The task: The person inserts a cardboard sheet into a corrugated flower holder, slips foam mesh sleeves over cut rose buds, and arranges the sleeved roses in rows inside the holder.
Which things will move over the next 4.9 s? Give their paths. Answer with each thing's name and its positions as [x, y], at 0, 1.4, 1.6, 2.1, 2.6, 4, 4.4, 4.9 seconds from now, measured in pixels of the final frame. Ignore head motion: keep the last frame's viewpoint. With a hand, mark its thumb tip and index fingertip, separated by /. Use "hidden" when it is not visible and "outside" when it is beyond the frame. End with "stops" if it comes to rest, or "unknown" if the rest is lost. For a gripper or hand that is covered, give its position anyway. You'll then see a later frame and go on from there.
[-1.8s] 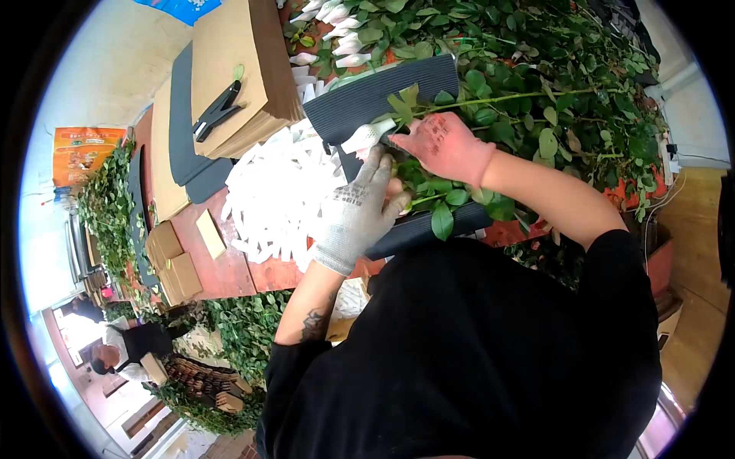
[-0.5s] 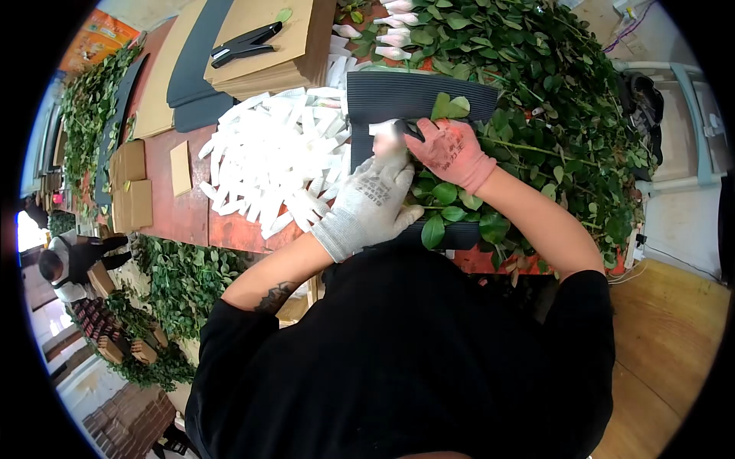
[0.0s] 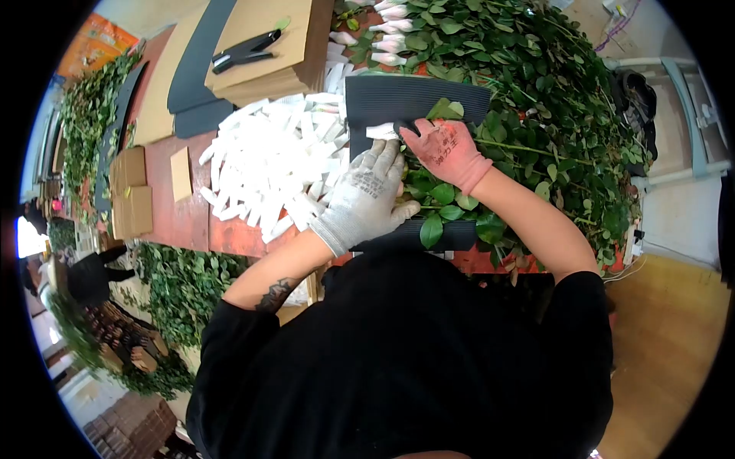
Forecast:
long-stemmed pink rose: [485, 141] [482, 141] [477, 142] [474, 140] [463, 135] [479, 138] [459, 133] [459, 133]
left hand: [411, 202]/[397, 152] [266, 149]/[268, 118] [343, 175]/[352, 147] [384, 182]/[388, 156] [367, 201]/[356, 150] [400, 204]/[399, 175] [397, 180]/[402, 154] [369, 185]/[363, 144]
right hand: [421, 151]/[401, 132] [432, 140]/[416, 122] [445, 127]/[417, 123] [426, 153]/[409, 136] [434, 166]/[430, 146] [429, 158]/[414, 142] [454, 150]/[442, 131] [440, 178]/[428, 162]

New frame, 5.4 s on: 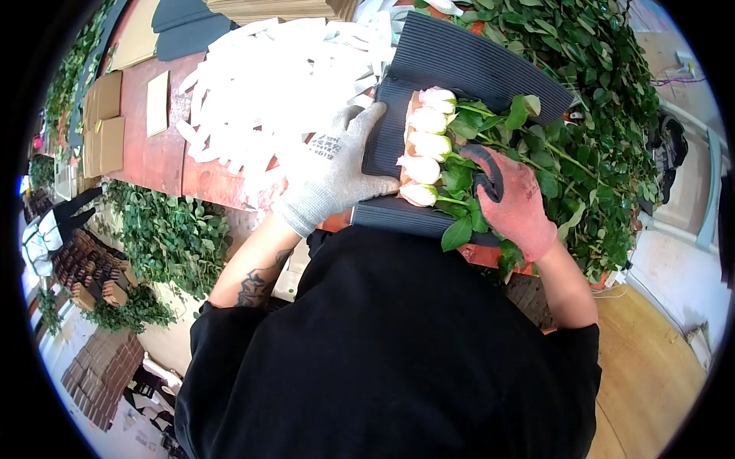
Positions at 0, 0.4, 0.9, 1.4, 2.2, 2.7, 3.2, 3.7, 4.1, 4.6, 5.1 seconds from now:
left hand: [393, 186]/[378, 105] [394, 184]/[398, 109] [397, 181]/[400, 106] [394, 180]/[398, 107] [395, 174]/[394, 107] [391, 174]/[395, 107] [389, 173]/[392, 110] [416, 174]/[421, 160] [413, 170]/[413, 158] [404, 247]/[421, 208] [415, 232]/[427, 186]
right hand: [480, 184]/[472, 151] [478, 183]/[470, 153] [475, 184]/[472, 150] [475, 184]/[470, 150] [471, 186]/[469, 151] [473, 183]/[471, 150] [473, 186]/[470, 146] [449, 208]/[449, 187] [434, 205]/[432, 183] [449, 191]/[448, 160] [458, 171]/[462, 144]

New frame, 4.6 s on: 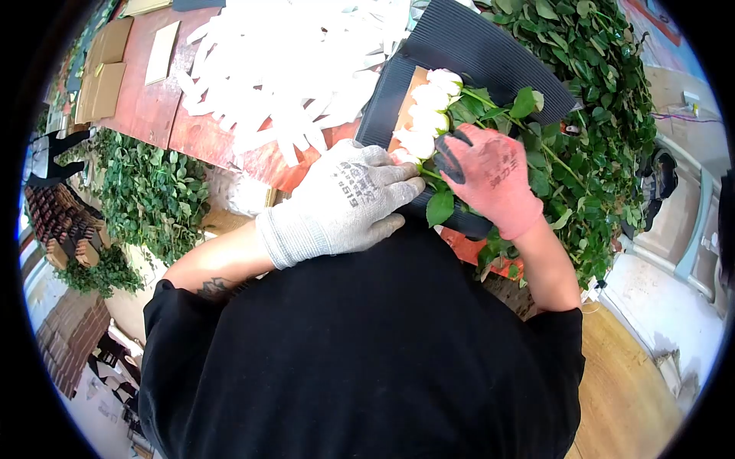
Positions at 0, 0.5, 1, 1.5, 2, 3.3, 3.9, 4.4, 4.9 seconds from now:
long-stemmed pink rose: [524, 126] [524, 126] [524, 126] [539, 138] [540, 138] [535, 125] stops
left hand: [393, 218]/[417, 179] [405, 205]/[425, 160] [406, 203]/[425, 153] [432, 186]/[446, 123] [434, 179]/[451, 115] [377, 117]/[398, 80] [422, 145]/[435, 136] [421, 145]/[431, 133] [420, 145]/[428, 136]
right hand: [443, 172]/[447, 140] [456, 152]/[464, 126] [453, 146]/[448, 115] [461, 120]/[465, 107] [466, 102]/[469, 93] [475, 120]/[478, 91] [480, 191]/[472, 183] [462, 183]/[452, 177] [475, 184]/[467, 180]

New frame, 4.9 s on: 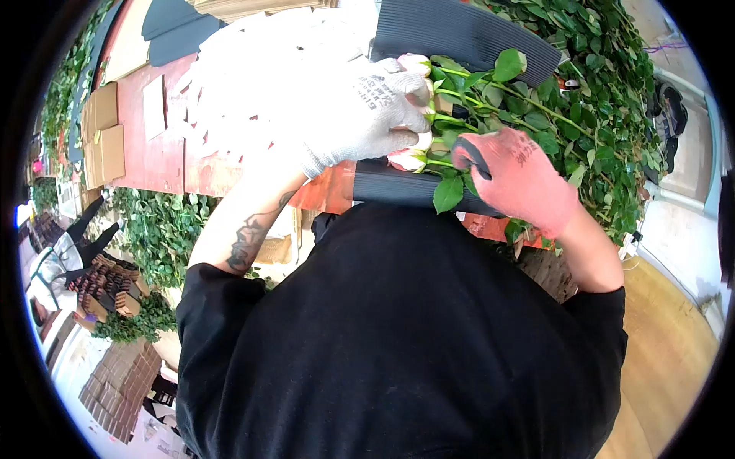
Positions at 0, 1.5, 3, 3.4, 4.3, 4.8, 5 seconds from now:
left hand: [414, 137]/[420, 126] [414, 137]/[421, 124] [420, 147]/[429, 107] [429, 144]/[428, 107] [339, 187]/[338, 160] [157, 113]/[138, 121] [165, 116]/[139, 119]
right hand: [478, 163]/[469, 161] [479, 173]/[459, 171] [485, 116]/[476, 90] [449, 85]/[438, 68] [597, 212]/[619, 174] [529, 276]/[551, 225] [482, 285]/[518, 230]

